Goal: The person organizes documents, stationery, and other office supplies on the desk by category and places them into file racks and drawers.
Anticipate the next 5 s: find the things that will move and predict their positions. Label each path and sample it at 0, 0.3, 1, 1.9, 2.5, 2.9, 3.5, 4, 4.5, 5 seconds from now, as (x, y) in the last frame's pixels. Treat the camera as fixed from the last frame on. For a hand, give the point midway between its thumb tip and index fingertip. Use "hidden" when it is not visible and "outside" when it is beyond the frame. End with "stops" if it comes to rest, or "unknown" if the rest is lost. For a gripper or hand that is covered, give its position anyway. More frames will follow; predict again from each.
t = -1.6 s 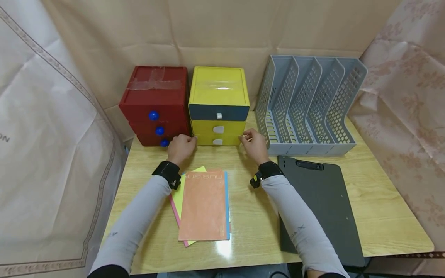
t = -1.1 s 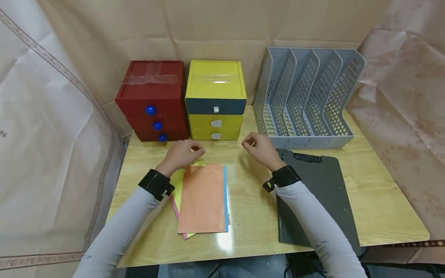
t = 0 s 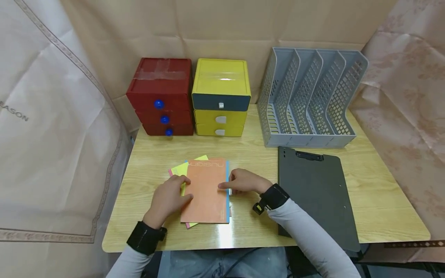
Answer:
orange notebook with blue spine: (206, 191) (206, 191) (206, 190) (207, 188) (214, 170) (250, 143) (302, 119) (319, 89) (305, 87) (296, 96)
left hand: (192, 189) (191, 186) (191, 185) (190, 183) (199, 168) (232, 140) (287, 119) (312, 115) (301, 111) (293, 118)
right hand: (228, 188) (228, 189) (227, 189) (226, 181) (235, 164) (267, 148) (304, 130) (321, 102) (309, 99) (296, 100)

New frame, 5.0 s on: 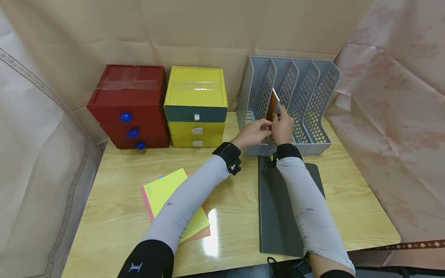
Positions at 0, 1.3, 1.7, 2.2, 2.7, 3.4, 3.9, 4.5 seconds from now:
orange notebook with blue spine: (274, 106) (270, 117) stops
yellow notebook with pink spine: (169, 199) (178, 211) (178, 211) (178, 207) (178, 199) (214, 172) (254, 139) (295, 106)
left hand: (272, 128) (167, 191) (164, 190) (169, 182) (165, 167) (194, 179) (237, 152) (288, 133)
right hand: (275, 108) (196, 185) (187, 196) (187, 189) (196, 190) (234, 171) (265, 157) (295, 126)

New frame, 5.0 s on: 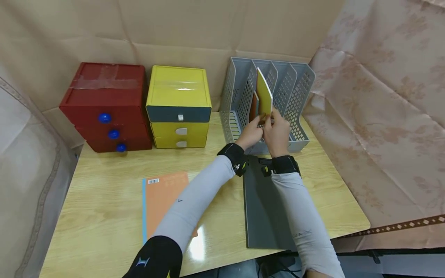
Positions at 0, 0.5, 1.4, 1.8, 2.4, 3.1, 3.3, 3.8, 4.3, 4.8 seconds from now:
yellow notebook with pink spine: (264, 94) (260, 95) (257, 101) (257, 102) (257, 109) stops
orange notebook with blue spine and barcode: (166, 202) (166, 202) (166, 202) (166, 202) (166, 202) (166, 202) (168, 218) (180, 228) (181, 225) (201, 202)
left hand: (264, 120) (258, 120) (251, 132) (239, 140) (209, 155) (176, 178) (174, 182) (180, 193) (187, 182) (185, 187)
right hand: (268, 110) (260, 110) (257, 111) (255, 110) (257, 113) (206, 170) (194, 183) (192, 190) (196, 193) (217, 179)

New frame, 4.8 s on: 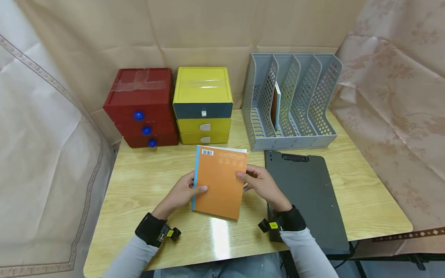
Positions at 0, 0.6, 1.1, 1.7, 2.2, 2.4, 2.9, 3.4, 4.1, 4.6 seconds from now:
orange notebook with blue spine and barcode: (220, 182) (219, 167) (239, 160) (290, 138) (307, 106) (299, 93) (286, 85) (281, 95) (279, 96) (279, 101)
left hand: (208, 179) (207, 165) (227, 153) (280, 147) (300, 149) (293, 154) (253, 163) (223, 185) (215, 192) (218, 195)
right hand: (238, 171) (243, 170) (251, 166) (284, 155) (305, 126) (301, 111) (289, 98) (281, 105) (280, 110) (286, 132)

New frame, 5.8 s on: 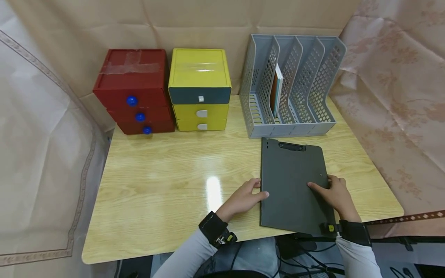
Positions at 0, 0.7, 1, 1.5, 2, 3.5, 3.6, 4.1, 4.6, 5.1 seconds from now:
dark gray clipboard folder: (296, 185) (290, 198) (287, 197) (264, 195) (263, 172) (303, 139) (319, 131) (343, 95) (331, 62) (322, 49)
left hand: (265, 185) (261, 197) (259, 197) (235, 195) (223, 179) (271, 134) (287, 140) (325, 150) (323, 111) (319, 91)
right hand: (319, 179) (311, 187) (307, 187) (291, 187) (290, 177) (285, 186) (294, 180) (322, 147) (319, 107) (318, 90)

